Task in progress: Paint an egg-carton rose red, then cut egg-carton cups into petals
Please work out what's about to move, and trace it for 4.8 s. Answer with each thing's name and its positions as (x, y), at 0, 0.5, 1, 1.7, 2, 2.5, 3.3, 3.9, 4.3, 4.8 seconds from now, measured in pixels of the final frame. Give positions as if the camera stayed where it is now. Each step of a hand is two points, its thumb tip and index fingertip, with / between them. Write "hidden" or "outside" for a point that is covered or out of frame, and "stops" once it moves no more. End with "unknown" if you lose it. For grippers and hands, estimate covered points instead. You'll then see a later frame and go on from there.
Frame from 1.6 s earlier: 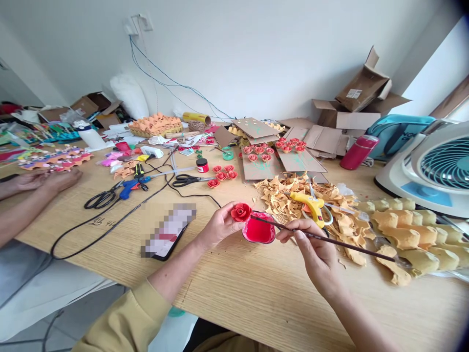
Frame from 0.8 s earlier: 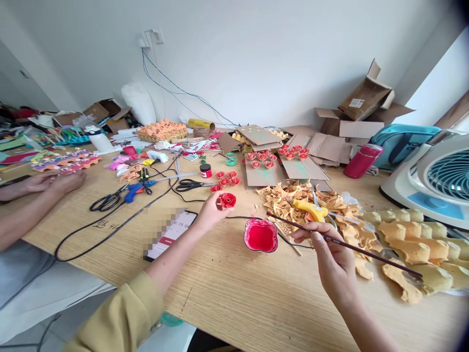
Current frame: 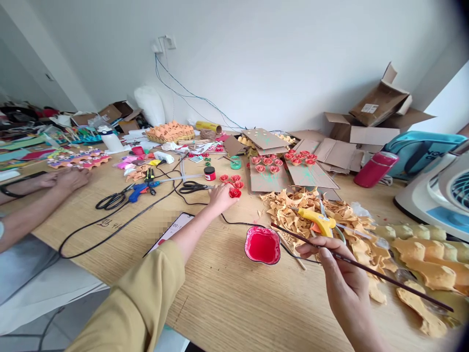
long dark paintbrush: (359, 265) (359, 265) (364, 266) (366, 267) (367, 267) (365, 266) (362, 265) (348, 266) (342, 268) (348, 277)
left hand: (237, 200)/(233, 192) (236, 201)/(232, 190) (237, 200)/(234, 193) (233, 199)/(231, 195) (231, 200)/(228, 194) (233, 201)/(233, 191) (236, 198)/(232, 188) (229, 208)/(229, 205) (239, 215)/(235, 228) (240, 215)/(236, 228)
right hand: (321, 250)/(312, 242) (321, 249)/(312, 243) (325, 248)/(314, 244) (325, 248)/(315, 243) (326, 249)/(316, 243) (324, 249)/(315, 244) (321, 249)/(312, 243) (309, 252)/(301, 248) (309, 258)/(299, 246) (308, 260)/(302, 257)

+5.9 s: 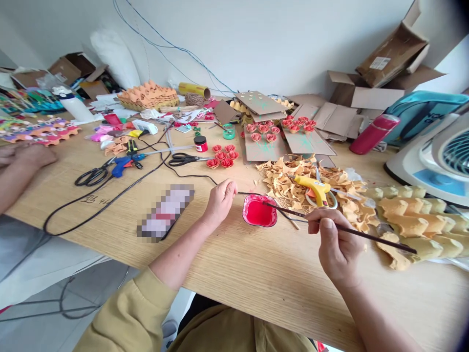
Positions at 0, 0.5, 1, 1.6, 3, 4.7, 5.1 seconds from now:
long dark paintbrush: (339, 227) (337, 222) (301, 228) (265, 215) (220, 188) (228, 190) (239, 199)
small tub of red paint: (259, 211) (259, 211) (259, 211) (259, 211) (256, 213) (350, 152) (352, 152)
left hand: (236, 181)/(236, 195) (246, 188)/(246, 184) (231, 177)/(231, 174) (265, 220)/(271, 228) (222, 174)/(221, 187) (231, 186)/(230, 202) (242, 192)/(242, 202)
right hand: (326, 220)/(307, 222) (324, 216)/(310, 217) (299, 228)/(286, 223) (270, 242)/(263, 239) (254, 232)/(247, 195) (344, 158)/(351, 140) (314, 170)/(309, 170)

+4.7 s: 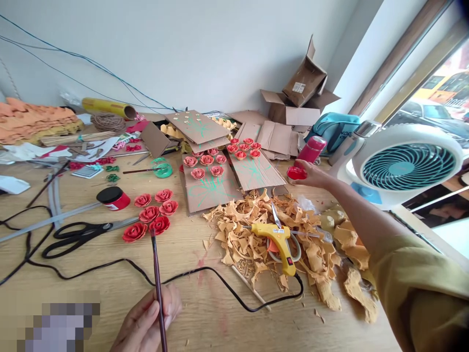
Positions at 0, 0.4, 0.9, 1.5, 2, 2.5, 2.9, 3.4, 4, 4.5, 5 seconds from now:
long dark paintbrush: (159, 293) (179, 309) (193, 318) (228, 264) (390, 227) (389, 228) (375, 222) (374, 223) hidden hidden hidden
orange egg-carton section: (352, 244) (352, 244) (352, 244) (352, 244) (352, 244) (352, 244) (352, 244) (352, 244) (357, 243) (359, 238) (331, 250)
left hand: (159, 295)/(164, 322) (176, 310)/(183, 316) (190, 338)/(200, 333) (196, 328)/(205, 318) (202, 320)/(206, 317) (201, 317)/(203, 314) (201, 315)/(205, 316) (202, 317)/(206, 315) (209, 321)/(214, 320) (214, 328)/(218, 329) (217, 318)/(216, 324)
right hand: (293, 181)/(295, 162) (273, 242)/(266, 239) outside (254, 340)/(257, 345) (412, 274)/(410, 272) (409, 252)/(406, 252) (406, 247)/(396, 243) (410, 247)/(405, 247) (358, 258)/(353, 246) (354, 256)/(353, 241) (337, 291)/(339, 270)

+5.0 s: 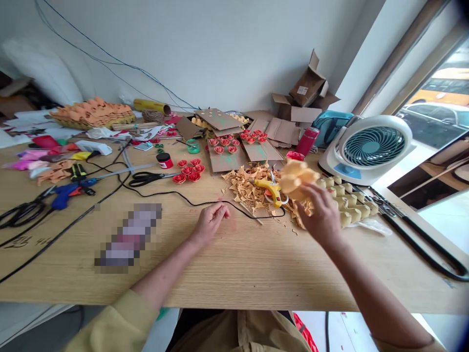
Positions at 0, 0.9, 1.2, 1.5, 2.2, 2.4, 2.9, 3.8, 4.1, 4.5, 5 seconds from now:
orange egg-carton section: (297, 178) (239, 198) (247, 196) (253, 204) (246, 208) (245, 209) (246, 216) (248, 219) stops
left hand: (229, 206)/(228, 218) (227, 197)/(230, 195) (234, 201)/(237, 197) (245, 209)/(236, 192) (247, 209)/(237, 205) (244, 209)/(234, 198) (247, 210)/(234, 200) (246, 210)/(235, 203) stops
right hand: (299, 202)/(299, 186) (252, 203)/(252, 190) (254, 208)/(253, 197) (258, 206)/(255, 196) (247, 215)/(247, 206) (246, 216)/(245, 209) (243, 214)/(251, 203) (248, 214)/(252, 205) (248, 212)/(252, 204) (250, 211)/(252, 204) (253, 210)/(253, 204)

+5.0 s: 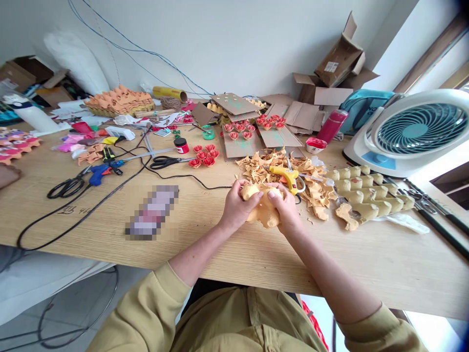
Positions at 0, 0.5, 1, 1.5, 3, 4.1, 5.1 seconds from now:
orange egg-carton section: (262, 203) (249, 195) (262, 197) (263, 197) (269, 205) (243, 192) (217, 204)
orange egg-carton cup: hidden hidden hidden hidden hidden (299, 179) (255, 193)
orange egg-carton cup: hidden hidden hidden hidden hidden (294, 200) (267, 209)
left hand: (262, 193)/(250, 189) (248, 184)/(237, 183) (267, 205)/(253, 179) (264, 208)/(258, 178) (260, 217)/(269, 183) (246, 195)/(243, 187) (236, 184)/(234, 178)
right hand: (267, 193)/(266, 188) (252, 201)/(254, 191) (264, 195)/(260, 189) (267, 197)/(262, 191) unknown

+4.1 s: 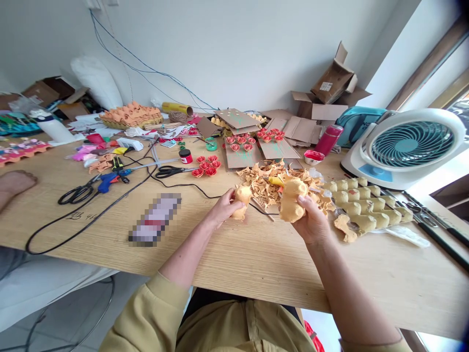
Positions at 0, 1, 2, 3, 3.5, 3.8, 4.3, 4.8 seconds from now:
orange egg-carton section: (241, 201) (220, 212) stops
orange egg-carton cup: (295, 190) (254, 203) (248, 207) (249, 210) (245, 217) (230, 196) (223, 188) (211, 190)
orange egg-carton cup: (291, 210) (266, 219) (267, 217) (269, 216) (284, 204) (282, 200) (275, 202) (270, 205)
left hand: (246, 205)/(243, 197) (236, 194)/(234, 188) (260, 217)/(254, 201) (257, 215)/(257, 204) (244, 214)/(259, 206) (230, 187)/(232, 181) (221, 181)/(220, 182) (214, 183)/(212, 187)
right hand: (295, 197)/(286, 193) (262, 210)/(268, 204) (255, 219)/(257, 216) (257, 219)/(265, 213) (287, 202)/(286, 200) (278, 200)/(281, 191) (268, 201)/(269, 194) (270, 203)/(267, 197)

